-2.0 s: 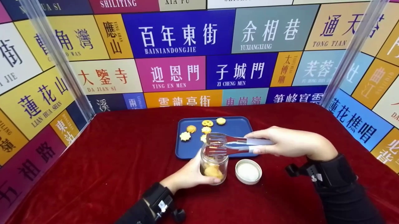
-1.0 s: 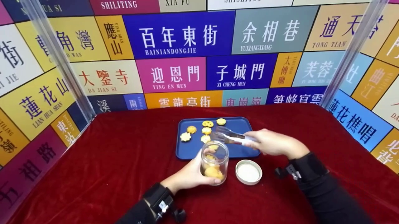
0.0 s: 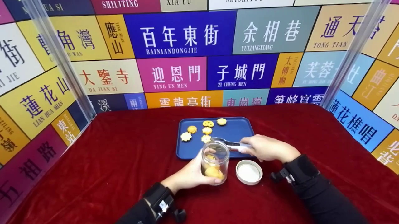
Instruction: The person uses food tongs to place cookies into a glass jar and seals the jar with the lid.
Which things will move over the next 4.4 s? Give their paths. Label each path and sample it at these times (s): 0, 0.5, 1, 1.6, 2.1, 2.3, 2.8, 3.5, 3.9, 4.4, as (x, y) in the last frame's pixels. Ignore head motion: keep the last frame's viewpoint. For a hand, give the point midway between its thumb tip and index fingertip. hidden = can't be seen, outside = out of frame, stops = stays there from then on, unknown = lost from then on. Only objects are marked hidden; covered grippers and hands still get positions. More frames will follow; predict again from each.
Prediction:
metal food tongs: (233, 145) (233, 142) (240, 130) (245, 126) (243, 135) (242, 139) (241, 142) (241, 143) (241, 143) (240, 140)
small golden cookie: (213, 147) (213, 141) (217, 127) (217, 120) (214, 135) (212, 141) (211, 145) (212, 145) (220, 169) (220, 169)
right hand: (246, 149) (247, 145) (254, 132) (259, 129) (259, 137) (257, 139) (257, 142) stops

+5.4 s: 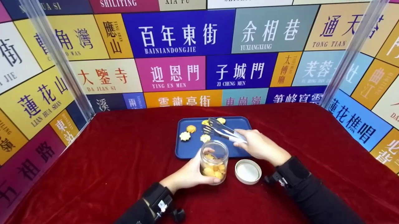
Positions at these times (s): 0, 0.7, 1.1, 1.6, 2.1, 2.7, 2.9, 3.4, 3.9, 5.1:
metal food tongs: (226, 132) (225, 138) (235, 137) (232, 138) (233, 137) (239, 124) (241, 119) (243, 121) (240, 133) (238, 142)
pale flower-shaped cookie: (205, 138) (208, 137) (219, 136) (217, 136) (220, 135) (224, 121) (224, 114) (220, 117) (215, 132) (213, 158)
right hand: (237, 136) (237, 140) (247, 138) (243, 140) (246, 141) (252, 129) (254, 124) (255, 125) (256, 138) (252, 145)

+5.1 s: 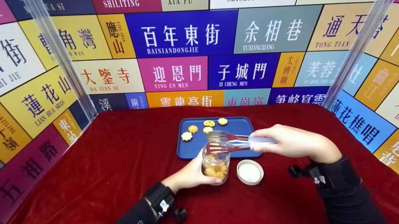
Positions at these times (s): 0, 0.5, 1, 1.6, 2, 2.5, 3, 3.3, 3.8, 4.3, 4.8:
metal food tongs: (240, 142) (240, 139) (243, 124) (231, 131) (225, 132) (220, 130) (225, 133) (234, 136) (239, 136) (248, 123) (252, 117)
yellow scalloped cookie: (208, 130) (208, 130) (208, 130) (208, 130) (208, 130) (208, 129) (213, 132) (222, 135) (226, 135) (231, 120) (231, 111)
right hand: (254, 145) (255, 144) (257, 127) (244, 134) (239, 136) (234, 133) (239, 136) (247, 140) (252, 139) (261, 127) (266, 121)

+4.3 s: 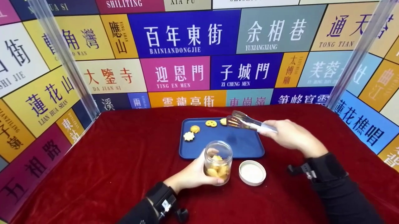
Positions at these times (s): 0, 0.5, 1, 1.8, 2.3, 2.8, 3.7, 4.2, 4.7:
metal food tongs: (251, 124) (255, 117) (252, 130) (246, 143) (246, 143) (245, 141) (254, 125) (247, 126) (238, 124)
yellow scalloped cookie: (234, 120) (234, 112) (226, 127) (218, 157) (218, 157) (218, 157) hidden hidden hidden
right hand: (263, 128) (269, 121) (266, 133) (262, 147) (261, 146) (260, 144) (267, 128) (260, 130) (253, 128)

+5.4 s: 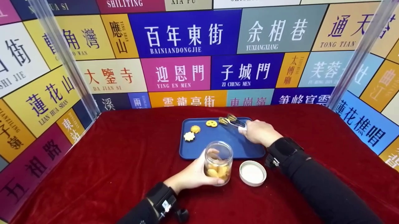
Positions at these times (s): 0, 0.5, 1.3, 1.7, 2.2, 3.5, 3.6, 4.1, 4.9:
metal food tongs: (234, 124) (237, 125) (250, 132) (253, 125) (260, 118) (252, 139) (251, 139) (251, 139) (251, 133)
round pale yellow cookie: (225, 121) (228, 122) (238, 128) (239, 120) (240, 113) (219, 137) (219, 138) (219, 138) (213, 162)
right hand: (248, 127) (251, 129) (262, 136) (266, 130) (274, 122) (267, 142) (267, 142) (267, 143) (265, 138)

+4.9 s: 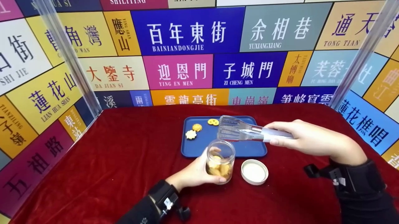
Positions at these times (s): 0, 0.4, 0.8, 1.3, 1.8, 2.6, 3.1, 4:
metal food tongs: (254, 132) (254, 127) (241, 131) (222, 129) (207, 129) (207, 134) (211, 130) (244, 124)
pale flower-shaped cookie: (191, 134) (191, 134) (191, 134) (191, 134) (191, 134) (192, 134) (196, 129) (226, 118)
right hand: (268, 136) (267, 131) (253, 134) (235, 130) (220, 127) (223, 136) (227, 133) (257, 127)

